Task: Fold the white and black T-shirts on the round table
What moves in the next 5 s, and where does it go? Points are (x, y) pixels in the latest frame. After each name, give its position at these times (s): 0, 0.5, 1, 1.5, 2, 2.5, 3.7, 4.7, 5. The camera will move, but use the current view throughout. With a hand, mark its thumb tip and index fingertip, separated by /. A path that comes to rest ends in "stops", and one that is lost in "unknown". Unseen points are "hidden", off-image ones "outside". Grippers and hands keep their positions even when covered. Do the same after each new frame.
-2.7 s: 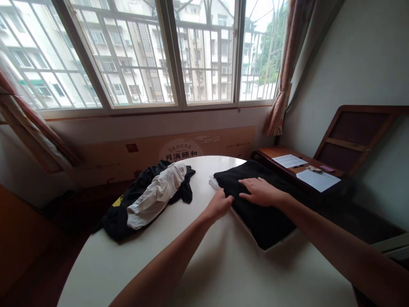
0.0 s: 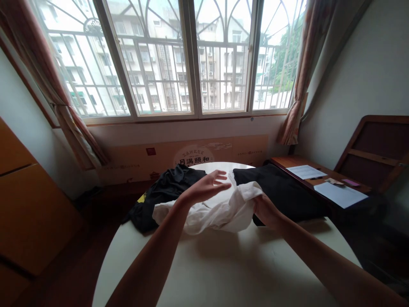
white T-shirt: (220, 211) (233, 202) (229, 199) (235, 199) (223, 199) (228, 210) (218, 245) (208, 244) (232, 240)
left hand: (232, 187)/(229, 176) (214, 199)/(213, 204) (198, 168)/(200, 175) (215, 217)/(209, 210) (200, 191)/(198, 189) (199, 199)/(194, 197) (196, 178)/(204, 178) (202, 170)/(207, 167) (209, 172)/(216, 163)
right hand: (246, 190)/(242, 197) (270, 176)/(268, 182) (274, 176)/(265, 176) (288, 169)/(283, 172) (237, 212)/(237, 211) (258, 189)/(255, 189) (243, 197)/(245, 185) (225, 233)/(223, 220) (250, 211)/(247, 213)

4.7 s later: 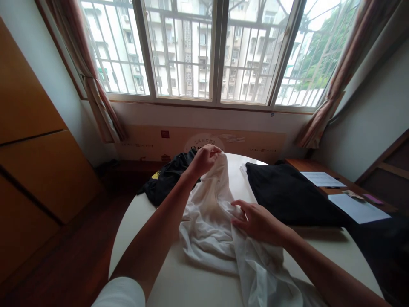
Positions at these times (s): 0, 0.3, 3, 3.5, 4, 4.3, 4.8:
white T-shirt: (217, 226) (245, 227) (233, 184) (237, 184) (232, 194) (231, 196) (237, 192)
left hand: (217, 156)/(222, 154) (225, 159)/(233, 151) (207, 164)/(204, 167) (207, 161)/(202, 157) (219, 183)/(218, 175) (208, 192)/(211, 174) (215, 204)/(214, 177)
right hand: (233, 220)/(231, 208) (266, 203)/(260, 205) (265, 192)/(263, 192) (239, 208)/(237, 211) (236, 216)/(234, 196) (240, 207)/(239, 211) (255, 190)/(252, 195)

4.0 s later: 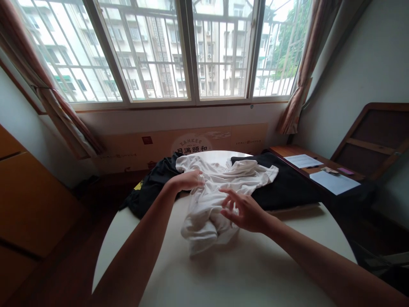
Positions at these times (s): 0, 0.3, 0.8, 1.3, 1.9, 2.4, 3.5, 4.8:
white T-shirt: (217, 192) (217, 194) (222, 190) (225, 186) (220, 176) (227, 180) (218, 224) (210, 215)
left hand: (203, 184)/(203, 175) (194, 194)/(197, 175) (203, 205)/(200, 178) (222, 228)/(227, 213) (248, 204)/(248, 181) (223, 183)/(217, 179) (152, 294)/(154, 282) unknown
right hand: (221, 214)/(218, 195) (224, 204)/(225, 208) (236, 185)/(235, 191) (245, 179)/(241, 183) (254, 172)/(251, 178) (237, 188)/(240, 186) (270, 236)/(277, 247) (234, 157)/(239, 153)

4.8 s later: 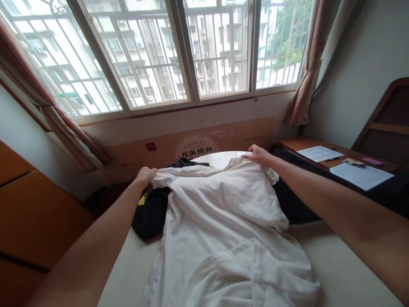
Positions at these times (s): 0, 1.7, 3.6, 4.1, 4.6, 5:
white T-shirt: (224, 226) (220, 225) (222, 236) (222, 235) (226, 243) (222, 230)
right hand: (245, 158)/(250, 153) (286, 168)/(289, 160) unknown

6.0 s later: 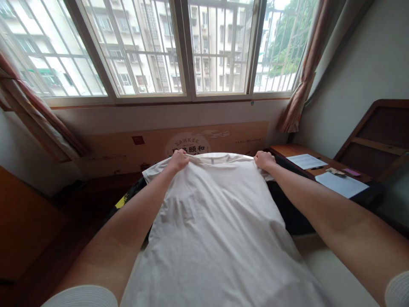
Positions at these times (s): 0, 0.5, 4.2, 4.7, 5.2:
white T-shirt: (219, 229) (220, 230) (217, 252) (217, 257) (215, 248)
left hand: (188, 158)/(186, 155) (169, 165)/(164, 167) (153, 236)/(149, 235) (165, 247)/(148, 252) (165, 212)/(148, 221)
right hand: (253, 157)/(256, 159) (264, 165)/(271, 167) unknown

